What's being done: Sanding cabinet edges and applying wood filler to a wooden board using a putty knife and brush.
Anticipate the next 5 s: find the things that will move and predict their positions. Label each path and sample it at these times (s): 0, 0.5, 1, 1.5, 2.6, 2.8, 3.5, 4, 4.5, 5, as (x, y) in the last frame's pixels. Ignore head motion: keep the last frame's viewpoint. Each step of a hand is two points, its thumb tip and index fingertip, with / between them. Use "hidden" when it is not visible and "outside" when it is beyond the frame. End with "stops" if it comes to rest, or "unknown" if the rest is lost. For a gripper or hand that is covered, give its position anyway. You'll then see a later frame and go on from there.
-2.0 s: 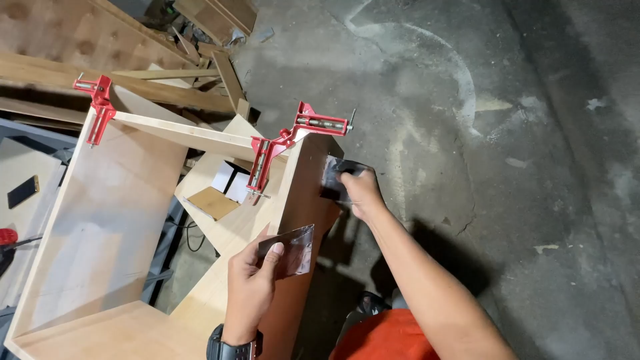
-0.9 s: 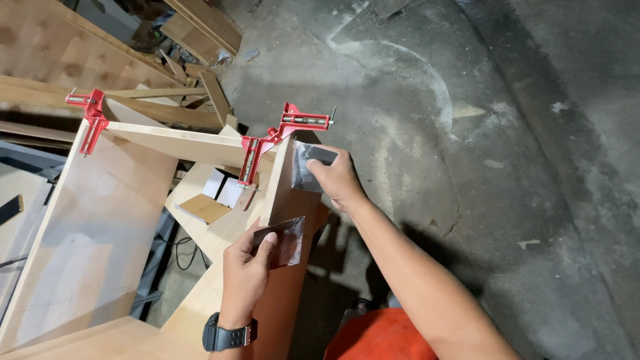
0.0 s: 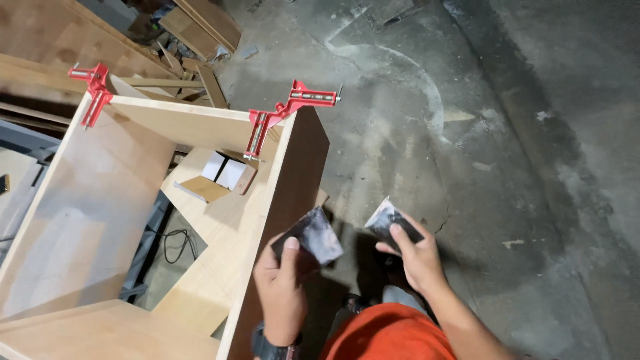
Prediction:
flat metal putty scraper: (311, 239) (348, 276) (384, 263) (424, 243) (364, 246) (363, 245) (368, 250) (372, 251) (437, 224) (460, 241)
flat metal putty scraper: (391, 225) (388, 296) (433, 271) (464, 245) (404, 246) (397, 263) (402, 252) (405, 251) (465, 234) (476, 220)
left hand: (291, 242)/(299, 234) (335, 274)/(339, 259) (375, 261)/(373, 252) (421, 239)/(415, 237) (350, 251)/(362, 246) (354, 254)/(366, 248) (363, 255)/(375, 249) (370, 257)/(384, 259) (434, 230)/(447, 224) (447, 237)/(455, 249)
right hand: (393, 226)/(393, 211) (392, 302)/(376, 282) (442, 285)/(431, 259) (469, 257)/(453, 229) (441, 256)/(402, 246) (424, 263)/(391, 262) (431, 262)/(393, 249) (428, 265)/(395, 247) (495, 258)/(458, 228) (499, 247)/(473, 211)

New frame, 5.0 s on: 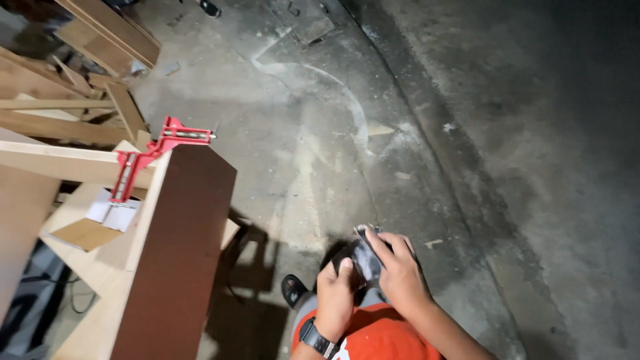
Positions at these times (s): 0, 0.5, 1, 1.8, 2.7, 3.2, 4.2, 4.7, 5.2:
flat metal putty scraper: (358, 262) (353, 250) (356, 235) (357, 234) (346, 238) (351, 250) (351, 240) (334, 247) (279, 331)
flat metal putty scraper: (372, 240) (373, 256) (389, 245) (373, 259) (362, 245) (359, 230) (350, 252) (344, 266) (315, 265)
left hand: (347, 259)/(354, 271) (349, 252)/(361, 250) (342, 235)/(358, 230) (342, 236)/(359, 246) (338, 243)/(354, 248) (343, 248)/(354, 257) (355, 250)/(347, 252) (343, 254)/(340, 262) (270, 329)/(266, 330)
right hand: (393, 262)/(367, 231) (395, 272)/(368, 242) (408, 266)/(386, 238) (396, 275)/(366, 247) (385, 260)/(357, 235) (379, 245)/(357, 221) (371, 247)/(356, 228) (362, 269)/(338, 258) (315, 269)/(316, 254)

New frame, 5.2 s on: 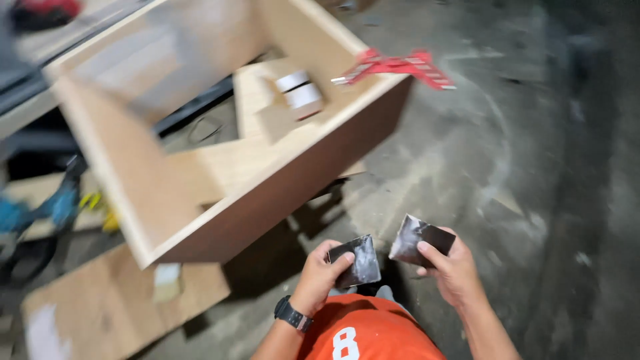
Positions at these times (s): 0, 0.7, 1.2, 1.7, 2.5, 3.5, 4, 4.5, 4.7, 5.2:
flat metal putty scraper: (356, 262) (327, 307) (340, 293) (353, 280) (340, 295) outside outside outside outside outside
flat metal putty scraper: (421, 242) (367, 290) (449, 300) (387, 305) (385, 305) outside outside outside outside outside
left hand: (352, 255)/(347, 254) (321, 303)/(329, 302) (388, 319)/(401, 315) (342, 299)/(357, 283) (336, 304)/(339, 295) outside outside outside outside outside
right hand: (421, 244)/(427, 235) (363, 283)/(374, 271) (455, 299)/(471, 291) (421, 328)/(393, 309) (388, 311)/(390, 305) outside outside outside outside outside

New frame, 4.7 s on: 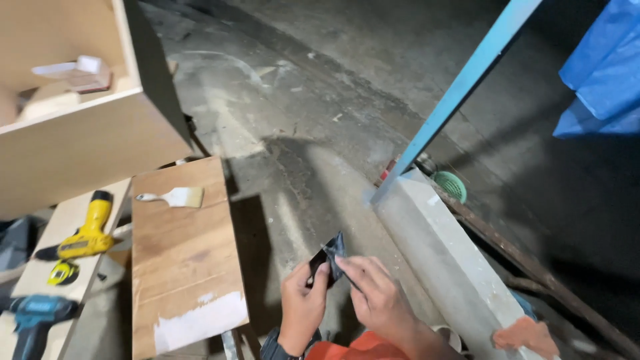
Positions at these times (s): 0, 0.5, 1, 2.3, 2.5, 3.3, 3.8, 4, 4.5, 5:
flat metal putty scraper: (326, 258) (321, 268) (288, 262) (255, 276) (254, 281) (249, 274) (249, 274) (248, 276) (246, 279) (252, 282)
flat metal putty scraper: (342, 267) (322, 283) (304, 298) (281, 285) (285, 284) (277, 293) (278, 287) (276, 289) (275, 283) (278, 275)
left hand: (324, 265)/(327, 281) (315, 274)/(330, 267) (267, 272)/(279, 294) (240, 284)/(259, 271) (240, 287)/(259, 273) (233, 284)/(253, 271) (236, 288)/(254, 272) (235, 285)/(252, 273) (234, 287)/(250, 276) (240, 288)/(257, 282)
right hand: (360, 278)/(338, 261) (370, 291)/(343, 269) (325, 302)/(300, 278) (298, 296)/(268, 276) (312, 291)/(271, 277) (274, 307)/(264, 287) (302, 299)/(265, 277) (287, 292)/(265, 282) (278, 290)/(262, 278) (301, 288)/(265, 264)

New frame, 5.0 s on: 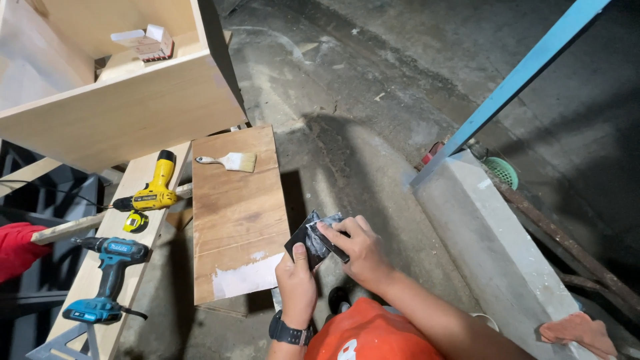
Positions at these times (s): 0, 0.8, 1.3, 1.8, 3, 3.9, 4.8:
flat metal putty scraper: (306, 241) (300, 237) (305, 221) (302, 214) (293, 204) (280, 200) (327, 235)
flat metal putty scraper: (331, 236) (334, 229) (356, 227) hidden (331, 174) (315, 199) (289, 201)
left hand: (296, 245)/(310, 242) (293, 236)/(301, 236) (296, 231)/(302, 218) (289, 232)/(303, 210) (288, 219)/(300, 199) (274, 219)/(289, 200) (296, 207)/(295, 203)
right hand: (352, 252)/(321, 225) (331, 221)/(339, 219) (355, 222)/(360, 225) (361, 200)/(336, 184) (355, 190)/(333, 175) (316, 204)/(302, 190) (305, 213)/(289, 209)

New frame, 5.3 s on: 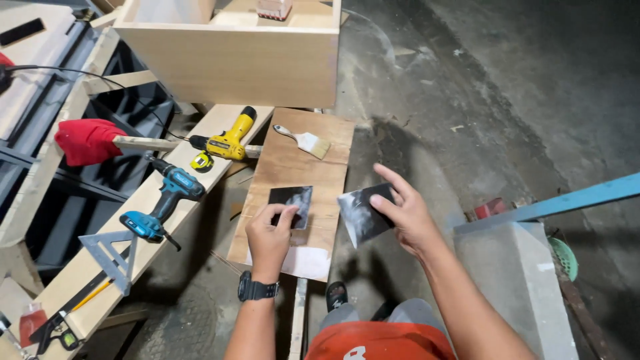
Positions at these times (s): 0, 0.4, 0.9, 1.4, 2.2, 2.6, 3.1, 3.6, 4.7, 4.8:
flat metal putty scraper: (367, 214) (336, 215) (338, 242) (340, 221) (330, 229) (315, 258) (343, 260) (364, 260) (388, 237) (379, 248)
flat metal putty scraper: (291, 206) (317, 213) (330, 209) (315, 223) (226, 217) (294, 242) (325, 240) (324, 238) (339, 255) (333, 251)
left hand: (296, 207)/(293, 210) (307, 225)/(278, 197) (331, 230)/(333, 207) (314, 238)/(320, 214) (203, 218)/(206, 209) (277, 241)/(287, 231) (310, 241)/(323, 240) (307, 231)/(318, 228) (331, 253)/(329, 249) (325, 252)/(324, 249)
right hand: (368, 199)/(375, 165) (359, 236)/(344, 222) (357, 248)/(334, 225) (347, 234)/(330, 217) (350, 233)/(321, 219) (323, 258)/(304, 248) (346, 267)/(329, 246) (361, 262)/(346, 245) (389, 246)/(375, 227) (382, 257)/(365, 235)

